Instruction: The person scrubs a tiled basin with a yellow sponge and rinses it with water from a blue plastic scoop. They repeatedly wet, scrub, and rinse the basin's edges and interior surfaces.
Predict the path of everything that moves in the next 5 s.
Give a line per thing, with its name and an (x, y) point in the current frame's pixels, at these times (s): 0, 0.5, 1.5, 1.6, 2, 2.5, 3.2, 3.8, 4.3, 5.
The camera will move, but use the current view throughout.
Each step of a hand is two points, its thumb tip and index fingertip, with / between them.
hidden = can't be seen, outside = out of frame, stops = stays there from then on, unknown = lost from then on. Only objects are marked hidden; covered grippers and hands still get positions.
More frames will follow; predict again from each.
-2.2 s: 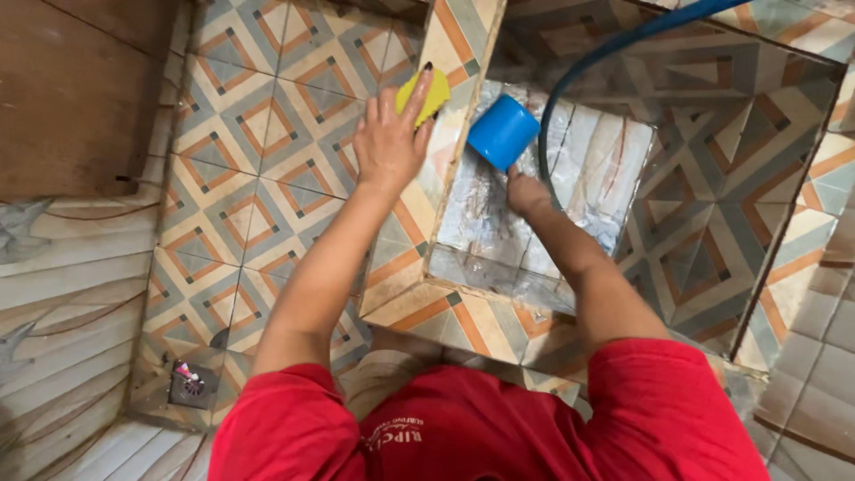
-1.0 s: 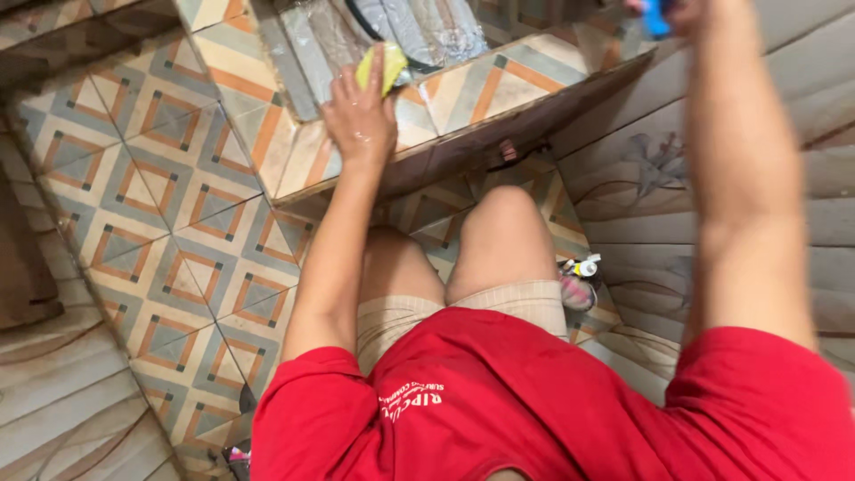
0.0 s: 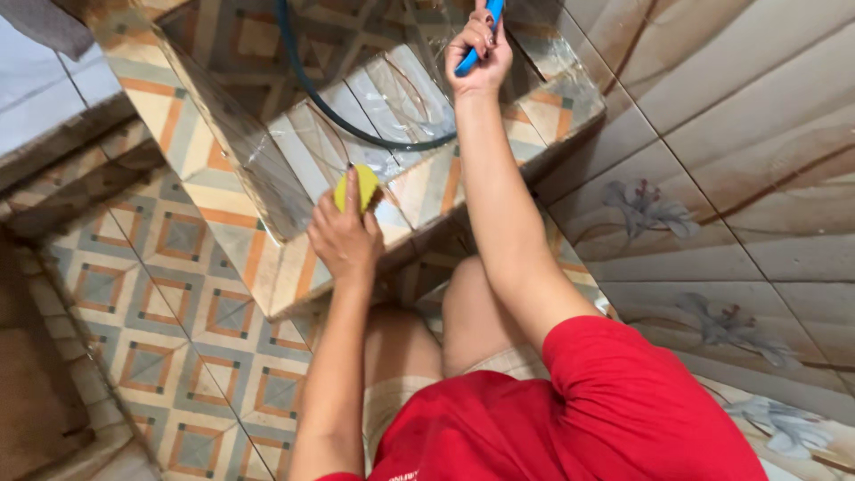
yellow scrub brush: (357, 190) (366, 182) (321, 221) (318, 219) (332, 206) (520, 137) (407, 167) (272, 261) (283, 260) (270, 184)
blue plastic scoop: (481, 33) (484, 85) (422, 105) (400, 134) (430, 112) (441, 138) (472, 212) (388, 192) (456, 128) (355, 133)
left hand: (367, 214)/(348, 167) (379, 209)/(359, 165) (332, 241)/(310, 201) (332, 237)/(310, 200) (346, 221)/(326, 185) (534, 155)/(515, 120) (435, 189)/(410, 171) (288, 252)/(265, 252) (296, 250)/(268, 252) (293, 199)/(248, 166)
right hand: (499, 9)/(489, 5) (471, 47)/(465, 65) (440, 137)/(441, 119) (426, 158)/(421, 148) (476, 119)/(470, 120) unknown

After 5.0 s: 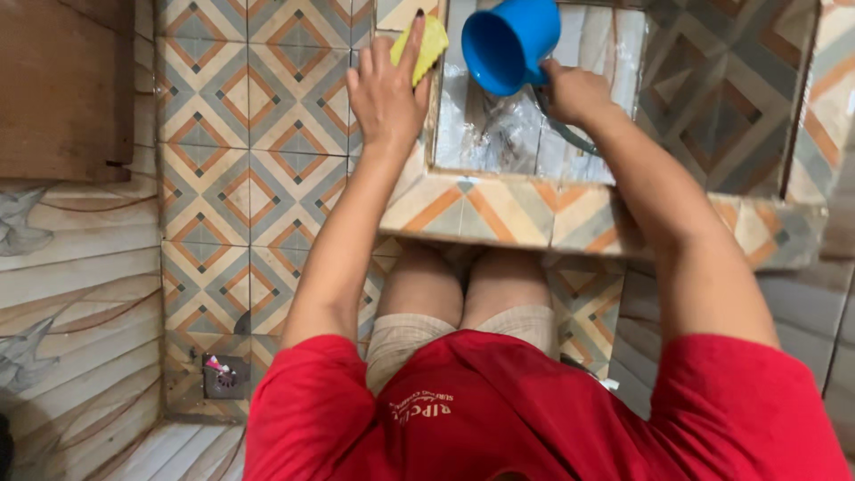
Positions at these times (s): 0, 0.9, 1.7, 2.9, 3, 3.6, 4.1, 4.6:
yellow scrub brush: (419, 48) (370, 67) (350, 35) (320, 37) (322, 35) (332, 70) (333, 57) (340, 62)
blue plastic scoop: (510, 45) (476, 127) outside (485, 14) (464, 71) (504, 65) outside outside
left hand: (426, 78)/(416, 14) (388, 87)/(350, 34) (324, 2)/(347, 13) (362, 41)/(292, 10) (365, 40)/(295, 8) (350, 64)/(323, 55) (329, 39)/(324, 42) (319, 25)/(322, 33)
right hand: (548, 89)/(547, 67) (526, 136)/(517, 134) (458, 57)/outside (525, 75)/(505, 51) (522, 111)/(498, 92) (556, 104)/(544, 96) (492, 16)/outside (437, 52)/outside

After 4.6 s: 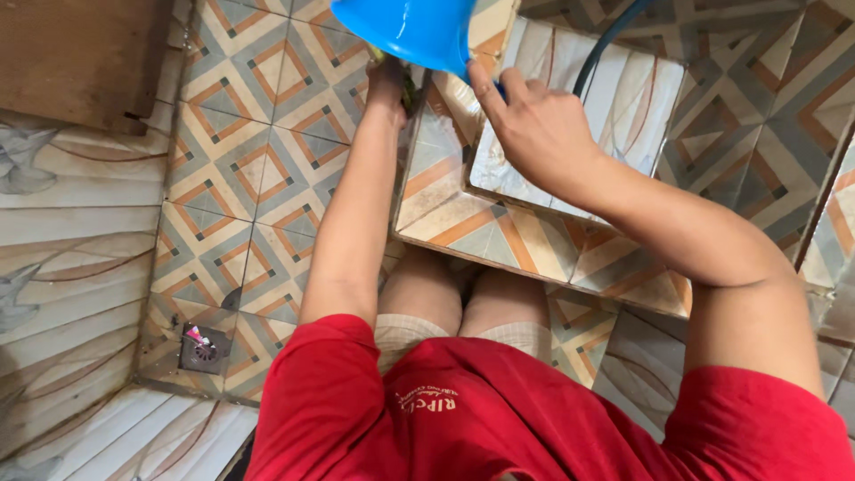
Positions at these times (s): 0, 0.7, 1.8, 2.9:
yellow scrub brush: (401, 80) (400, 53) (390, 50) (402, 38)
blue plastic scoop: (412, 28) (552, 44) (569, 67) (587, 25)
left hand: (393, 42)/(391, 48) (439, 61)/(380, 28) (404, 51)/(383, 41) (438, 47)/(377, 19)
right hand: (518, 117)/(481, 56) (573, 113)/(565, 80) (621, 163)/(608, 115) (617, 89)/(625, 40)

